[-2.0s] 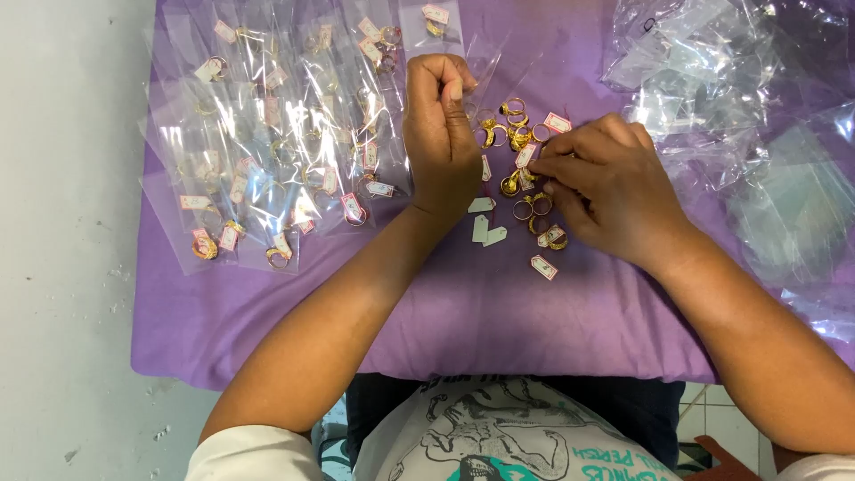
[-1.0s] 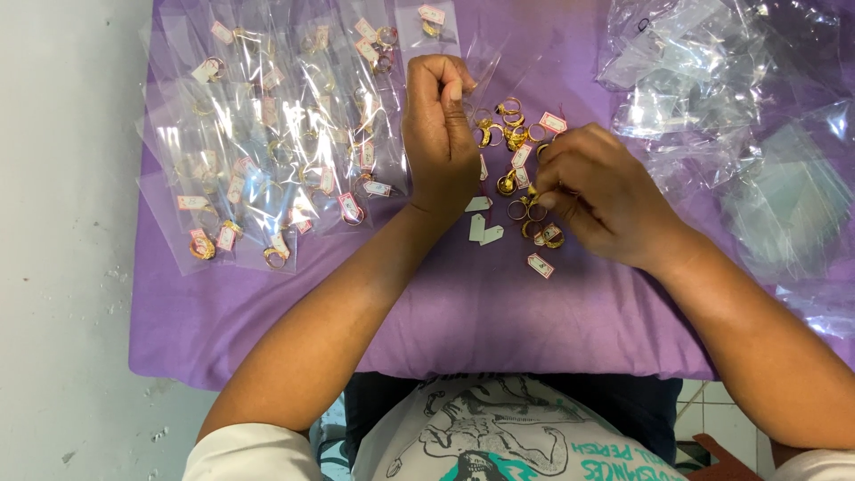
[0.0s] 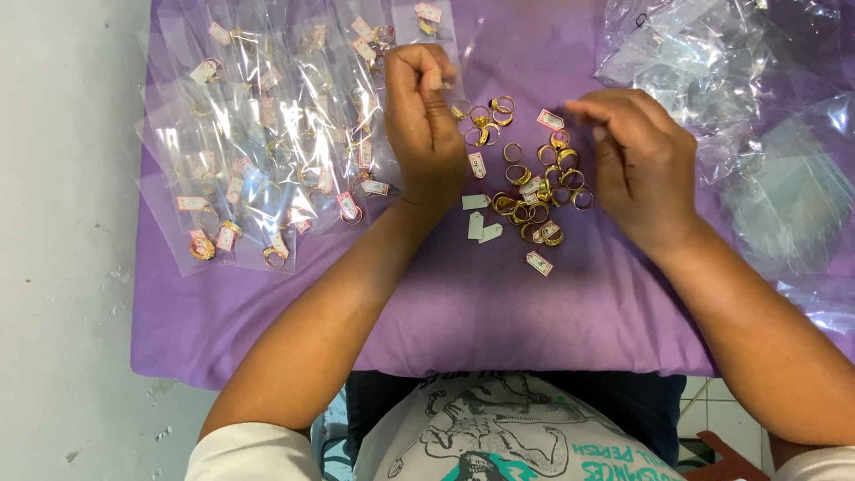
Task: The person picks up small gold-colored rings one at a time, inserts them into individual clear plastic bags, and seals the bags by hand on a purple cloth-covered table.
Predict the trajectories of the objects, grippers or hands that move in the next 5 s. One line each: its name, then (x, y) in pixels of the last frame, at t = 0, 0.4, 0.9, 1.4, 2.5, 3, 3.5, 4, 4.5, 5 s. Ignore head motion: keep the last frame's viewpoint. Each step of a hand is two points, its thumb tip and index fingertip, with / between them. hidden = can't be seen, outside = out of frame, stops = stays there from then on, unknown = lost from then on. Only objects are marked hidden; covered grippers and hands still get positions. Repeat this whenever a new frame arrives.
gold ring with dark stone: hidden hidden hidden (567, 182) (591, 136) (596, 134) (581, 148) (573, 160) (578, 159) (584, 148)
small clear plastic bag: (461, 56) (476, 68) (538, 96) (507, 75) (509, 74) (510, 73) (508, 72) (519, 79) (528, 86) (525, 85)
left hand: (421, 81)/(443, 84) (429, 70)/(447, 80) (503, 102)/(512, 120) (470, 87)/(486, 98) (471, 88)/(486, 100) (473, 86)/(487, 100) (471, 85)/(487, 100) (483, 94)/(495, 106) (499, 93)/(509, 107) (487, 93)/(498, 109)
right hand: (601, 117)/(569, 106) (605, 152)/(565, 88) (624, 138)/(583, 78) (564, 176)/(547, 170) (598, 128)/(594, 120) (594, 130)/(606, 111) (575, 150)/(586, 123) (593, 148)/(556, 149) (600, 151)/(562, 138) (583, 134)/(590, 115)

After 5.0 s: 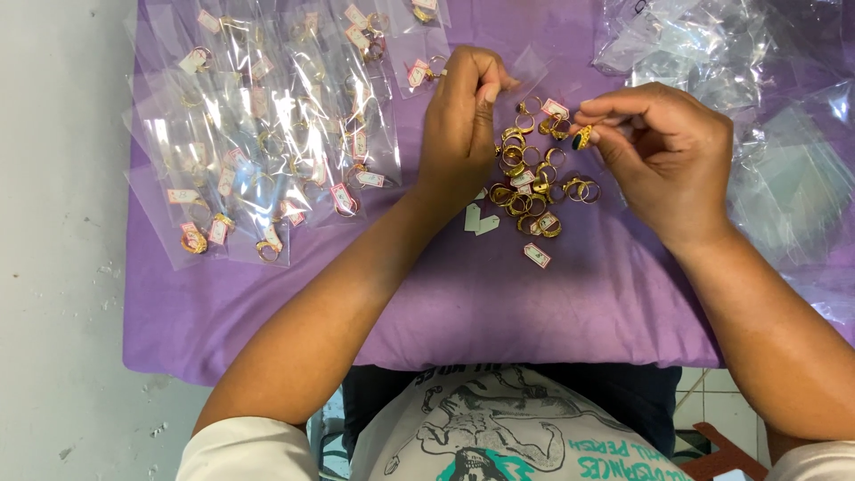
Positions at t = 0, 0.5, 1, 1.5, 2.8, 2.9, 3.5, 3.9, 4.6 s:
gold ring with dark stone: (583, 138) (592, 128) (594, 115) (561, 142) (536, 115) (536, 115) (535, 111) (539, 109) (555, 127)
red-bordered paper tag with string: (536, 254) (536, 254) (536, 254) (536, 254) (536, 259) hidden hidden hidden (606, 125)
small clear plastic bag: (522, 72) (520, 68) (518, 95) (479, 98) stops
left hand: (483, 81)/(495, 97) (474, 83)/(490, 96) (510, 103)/(502, 99) (571, 155)/(556, 133) (542, 116)/(532, 118) (539, 118)/(531, 116) (538, 115)/(536, 111) (543, 112)/(547, 110) (559, 137)/(562, 132)
right hand: (582, 123)/(588, 104) (595, 115)/(601, 99) (593, 105)/(605, 99) (566, 136)/(573, 130) (521, 255)/(537, 260) (533, 246)/(539, 258) (564, 160)/(566, 134) (570, 141)/(578, 134) (596, 116)/(602, 122)

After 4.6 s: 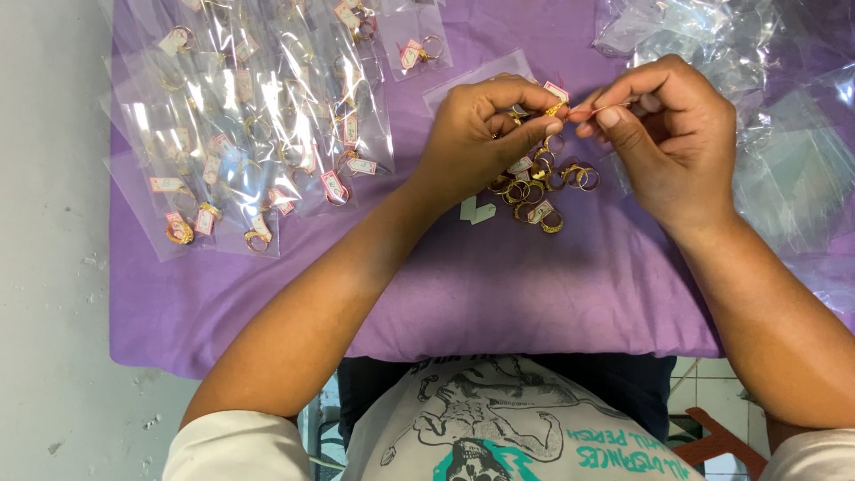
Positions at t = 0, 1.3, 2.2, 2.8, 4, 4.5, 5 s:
gold ring with dark stone: (554, 112) (568, 124) (559, 133) (555, 146) hidden (570, 125) (569, 129)
red-bordered paper tag with string: (608, 110) (609, 108) (596, 124) hidden (589, 130) (603, 116) (605, 113)
left hand: (558, 122)/(561, 117) (566, 126)/(564, 119) (545, 128)/(546, 137) (554, 125)/(548, 130) (566, 122)/(576, 103) (580, 133)/(568, 117) (569, 124)/(567, 117)
right hand: (598, 101)/(603, 107) (580, 111)/(592, 108) (574, 127)/(597, 125) (568, 131)/(592, 135) (566, 138)/(565, 143) (579, 127)/(581, 130) (576, 122)/(580, 125)

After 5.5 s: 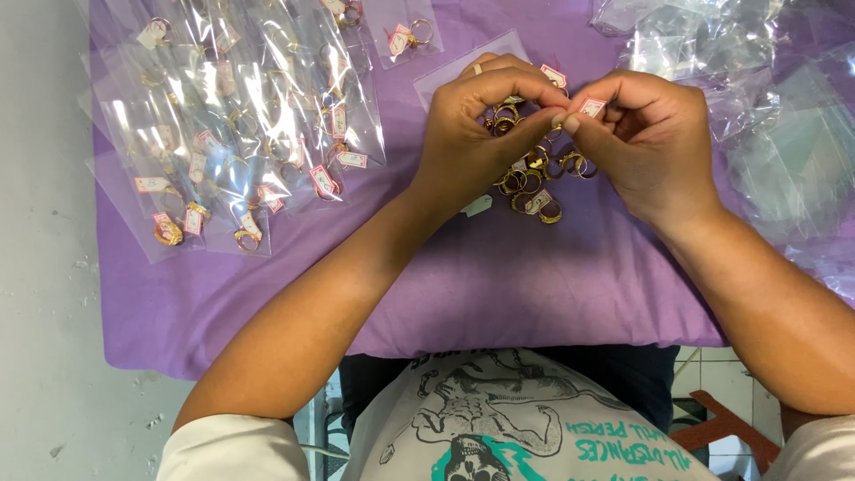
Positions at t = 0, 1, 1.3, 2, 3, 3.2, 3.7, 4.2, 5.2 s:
gold ring with dark stone: (558, 120) (557, 108) (557, 96) (552, 99) (546, 104) (546, 106) (549, 119) (551, 110) (555, 121)
red-bordered paper tag with string: (592, 107) (611, 78) (674, 50) (568, 103) (527, 92) (523, 90) (523, 95) (535, 90) (540, 91)
left hand: (566, 111)/(562, 108) (559, 95)/(554, 108) (554, 96)/(550, 75) (563, 113)/(561, 87) (533, 82)/(559, 92) (535, 85)/(556, 94) (526, 95)/(553, 104) (544, 94)/(547, 86) (550, 91)/(551, 86)
right hand: (562, 116)/(569, 121) (594, 84)/(591, 88) (650, 61)/(653, 65) (571, 106)/(580, 95) (559, 117)/(563, 107) (561, 116)/(562, 113) (558, 111)/(561, 108) (569, 102)/(582, 88) (559, 107)/(571, 100)

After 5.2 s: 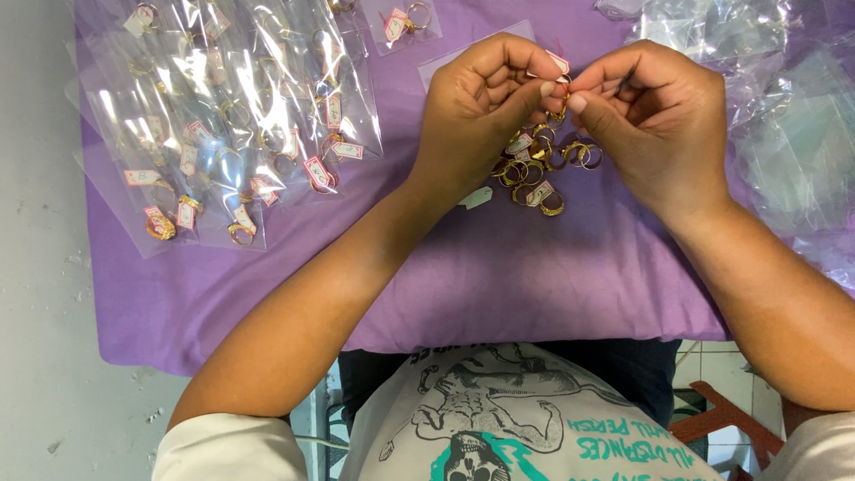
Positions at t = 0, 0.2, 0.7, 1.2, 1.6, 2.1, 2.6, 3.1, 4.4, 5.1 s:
gold ring with dark stone: (558, 111) (563, 117) (558, 129) (556, 133) (554, 137) hidden hidden hidden (553, 124) (566, 129)
red-bordered paper tag with string: (542, 79) (547, 85) (549, 96) (549, 95) (550, 98) (567, 87) hidden hidden (537, 95) (559, 86)
left hand: (553, 79)/(555, 73) (564, 91)/(560, 92) (574, 105)/(555, 75) (566, 110)/(558, 82) (560, 113)/(553, 80) (556, 122)/(568, 67) (549, 110)/(565, 58) (553, 94)/(558, 57) (565, 102)/(557, 56) (569, 102)/(558, 69)
right hand: (562, 96)/(575, 88) (563, 93)/(575, 89) (569, 100)/(576, 107) (562, 106)/(569, 107) (560, 110)/(568, 115) (567, 106)/(571, 108) (569, 101)/(574, 106) (581, 108)/(570, 108) (573, 106)/(575, 93) (573, 105)/(595, 97)

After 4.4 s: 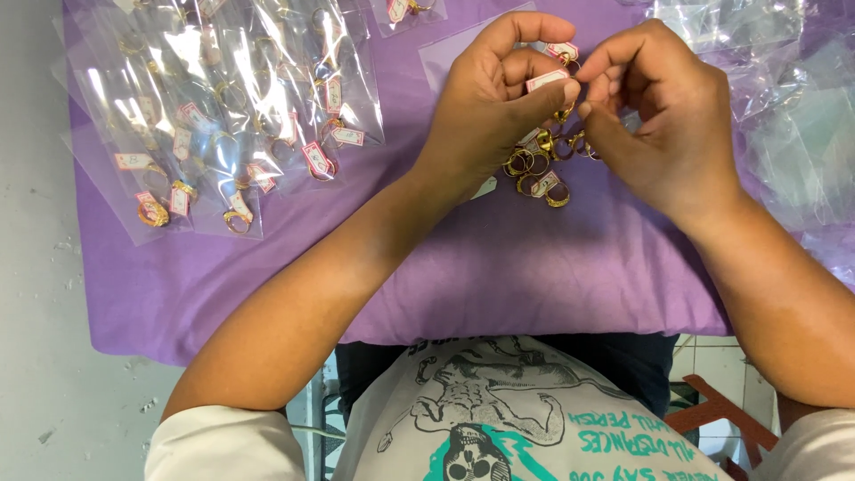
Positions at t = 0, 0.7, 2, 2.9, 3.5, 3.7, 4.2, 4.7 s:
gold ring with dark stone: (562, 112) (576, 117) (574, 107) (571, 99) (569, 92) (563, 97) (554, 101) (556, 106)
red-bordered paper tag with string: (546, 81) (570, 72) (570, 72) (585, 80) (620, 70) (621, 76) (613, 86) (625, 82)
left hand: (577, 88)/(568, 39) (581, 88)/(570, 53) (583, 91)/(569, 55) (563, 98)/(559, 68) (560, 79)/(547, 69) (561, 73)/(540, 58) (551, 80)/(540, 54) (552, 83)/(555, 48)
right hand: (583, 93)/(586, 79) (583, 92)/(608, 83) (589, 84)/(634, 74) (564, 105)/(611, 60) (604, 57)/(629, 48) (592, 66)/(618, 57) (578, 76)/(609, 73) (591, 70)/(626, 68)

